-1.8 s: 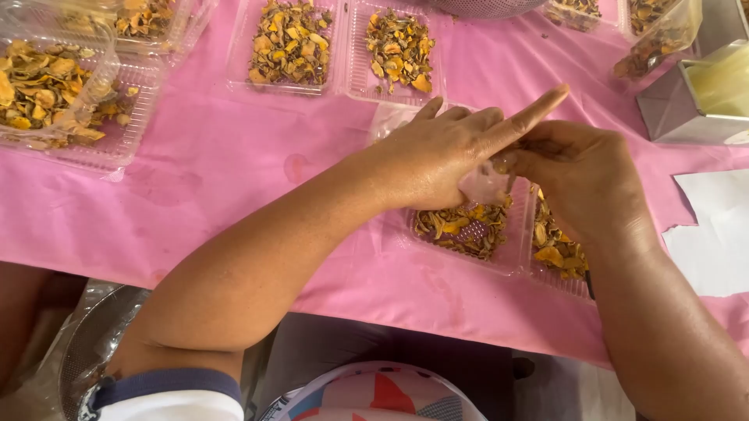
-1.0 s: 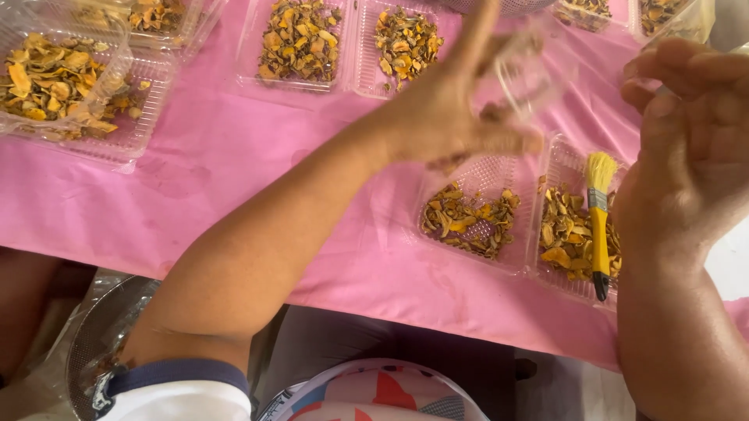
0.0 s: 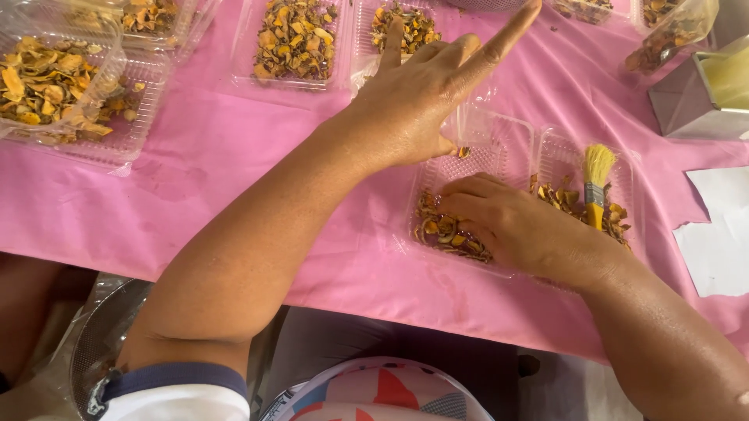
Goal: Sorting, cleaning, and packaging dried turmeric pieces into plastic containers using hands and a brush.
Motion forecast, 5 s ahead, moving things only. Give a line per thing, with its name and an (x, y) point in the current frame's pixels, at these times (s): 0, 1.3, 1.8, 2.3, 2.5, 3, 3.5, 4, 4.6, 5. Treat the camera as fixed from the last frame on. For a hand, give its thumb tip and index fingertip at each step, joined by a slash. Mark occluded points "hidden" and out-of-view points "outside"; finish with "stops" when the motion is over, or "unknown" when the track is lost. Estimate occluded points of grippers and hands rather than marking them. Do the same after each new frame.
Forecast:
clear plastic zip bag: (451, 99) (448, 149) (505, 133) (439, 61) (476, 88) (462, 108) (463, 127) (481, 144) (507, 111) (480, 37)
pinch of dried turmeric pieces: (456, 218) (508, 165) hidden hidden hidden hidden hidden hidden hidden hidden
pinch of dried turmeric pieces: hidden hidden hidden hidden (477, 233) (470, 229) (510, 180) (530, 124) hidden hidden
left hand: (449, 150)/(521, 18) (457, 166)/(565, 97) (512, 190)/outside (489, 52)/(414, 96) (474, 156)/outside (451, 153)/(523, 13) (443, 161)/(539, 27) (476, 178)/(544, 38) (520, 173)/outside (500, 85)/outside
right hand: (462, 216)/(439, 210) (513, 138)/(504, 125) (578, 105)/(583, 94) (499, 254)/(453, 207) (493, 239)/(461, 224) (484, 240)/(443, 214) (512, 190)/(494, 166) (516, 139)/(531, 106) (568, 62)/(543, 65) (481, 149)/(473, 135)

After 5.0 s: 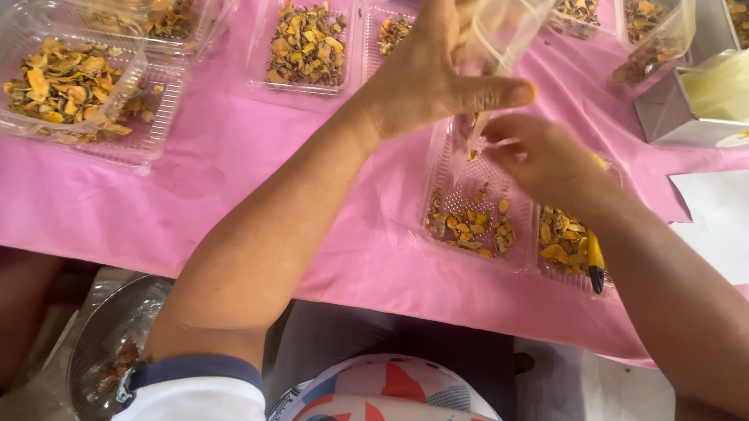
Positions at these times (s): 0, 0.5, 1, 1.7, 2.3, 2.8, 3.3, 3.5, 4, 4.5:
clear plastic zip bag: (494, 49) (499, 73) (505, 77) (503, 79) (505, 79) (505, 74) (503, 87) (501, 92) (508, 96) (514, 104)
left hand: (516, 91)/outside (536, 121)/outside (534, 130)/outside (529, 145)/(512, 6) (529, 142)/(519, 4) (523, 148)/outside (506, 167)/outside (504, 163)/outside (511, 166)/outside (520, 171)/outside
right hand: (486, 152)/(477, 139) (508, 229)/(487, 190) (501, 223)/(493, 210) (462, 216)/(457, 191) (440, 233)/(429, 222) (466, 206)/(451, 215) (473, 233)/(435, 213) (464, 233)/(446, 229) (590, 113)/(602, 103) (559, 47)/(566, 43)

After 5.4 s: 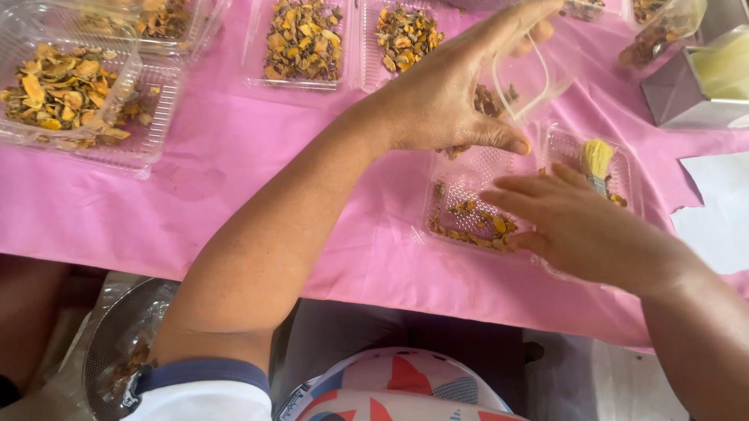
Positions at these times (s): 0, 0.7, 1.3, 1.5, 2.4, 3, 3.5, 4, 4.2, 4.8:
clear plastic zip bag: (510, 91) (516, 87) (525, 87) (521, 88) (522, 80) (519, 73) (519, 68) (520, 69) (521, 71) (521, 75)
left hand: (529, 158)/outside (530, 160)/(553, 1) (532, 157)/outside (545, 157)/(562, 13) (542, 146)/(546, 24) (540, 135)/(542, 8) (541, 132)/outside (542, 133)/(537, 15) (544, 133)/(544, 17) (543, 135)/(544, 18)
right hand: (508, 243)/(475, 194) (511, 215)/(499, 217) (614, 17)/(600, 8) (575, 99)/(566, 85) (466, 225)/(433, 200) (473, 215)/(431, 214) (447, 227)/(443, 231) (501, 211)/(493, 214) (511, 241)/(522, 260) (504, 235)/(507, 242)

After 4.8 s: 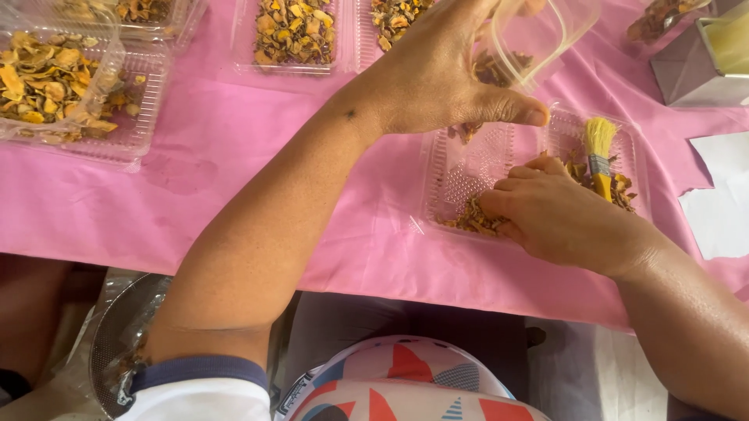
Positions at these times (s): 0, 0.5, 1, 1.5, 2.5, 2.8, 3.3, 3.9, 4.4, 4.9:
clear plastic zip bag: (522, 53) (524, 51) (526, 53) (529, 73) (532, 65) (533, 66) (535, 63) (535, 64) (539, 72) (539, 75)
pinch of dried turmeric pieces: (477, 215) (471, 214) (529, 189) (569, 52) hidden hidden hidden hidden hidden hidden
left hand: (546, 117)/outside (555, 120)/outside (545, 133)/outside (553, 152)/outside (543, 140)/outside (555, 141)/outside (554, 142)/outside (555, 143)/outside (562, 154)/outside (569, 147)/outside
right hand: (505, 223)/(508, 229) (488, 218)/(449, 214) (517, 197)/(503, 197) (586, 28)/(573, 10) (521, 207)/(509, 218) (493, 200)/(495, 212) (487, 215)/(452, 213) (492, 216)/(488, 220) (630, 25)/(632, 34) (533, 90)/(557, 29)

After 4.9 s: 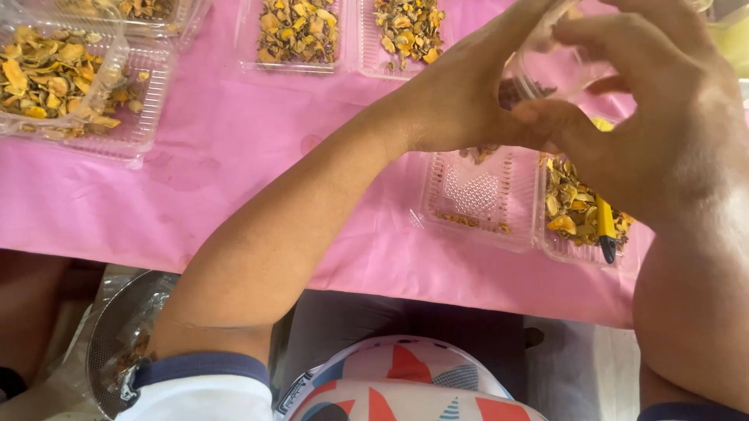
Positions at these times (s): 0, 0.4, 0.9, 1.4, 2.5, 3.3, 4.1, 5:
clear plastic zip bag: (541, 76) (542, 71) hidden hidden (551, 61) (533, 68) (549, 64) (536, 83)
left hand: (569, 146)/outside (549, 51)/(534, 26) unknown
right hand: (534, 91)/(559, 31) (616, 28)/(609, 27) (497, 209)/(471, 202) (480, 234)/(450, 240) outside (613, 8)/(605, 6) (598, 20)/outside (578, 66)/(592, 18)

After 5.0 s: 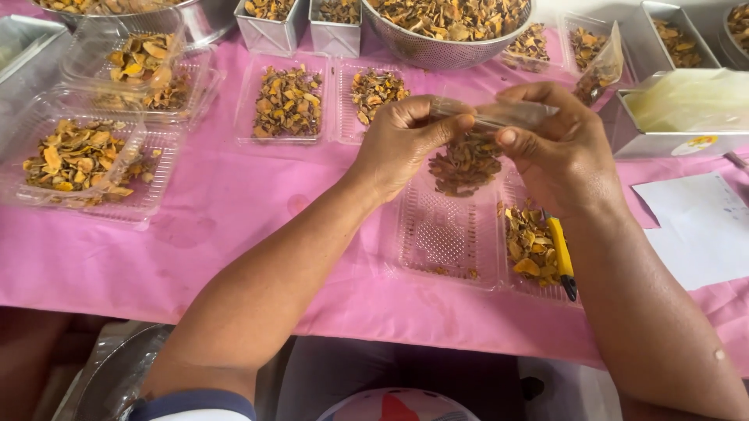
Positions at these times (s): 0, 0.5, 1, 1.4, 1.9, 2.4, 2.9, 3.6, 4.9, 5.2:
clear plastic zip bag: (474, 150) (476, 154) (483, 156) (482, 157) (482, 151) (481, 146) (481, 151) (475, 148) (527, 75) (526, 72)
left hand: (464, 123)/(466, 116) (474, 128)/(475, 121) (483, 133)/(483, 123) (486, 134)/(484, 128) (482, 130)/(478, 121) (468, 120)/(469, 110) (476, 123)/(475, 115) (457, 109)/(467, 101) (453, 133)/(448, 77) (473, 144)/(453, 79)
right hand: (502, 137)/(507, 102) (488, 144)/(489, 122) (492, 140)/(498, 131) (495, 142)/(503, 130) (509, 134)/(507, 117) (510, 129)/(497, 116) (504, 133)/(507, 123) (531, 119)/(505, 114) (579, 77)/(578, 80) (568, 85)/(569, 87)

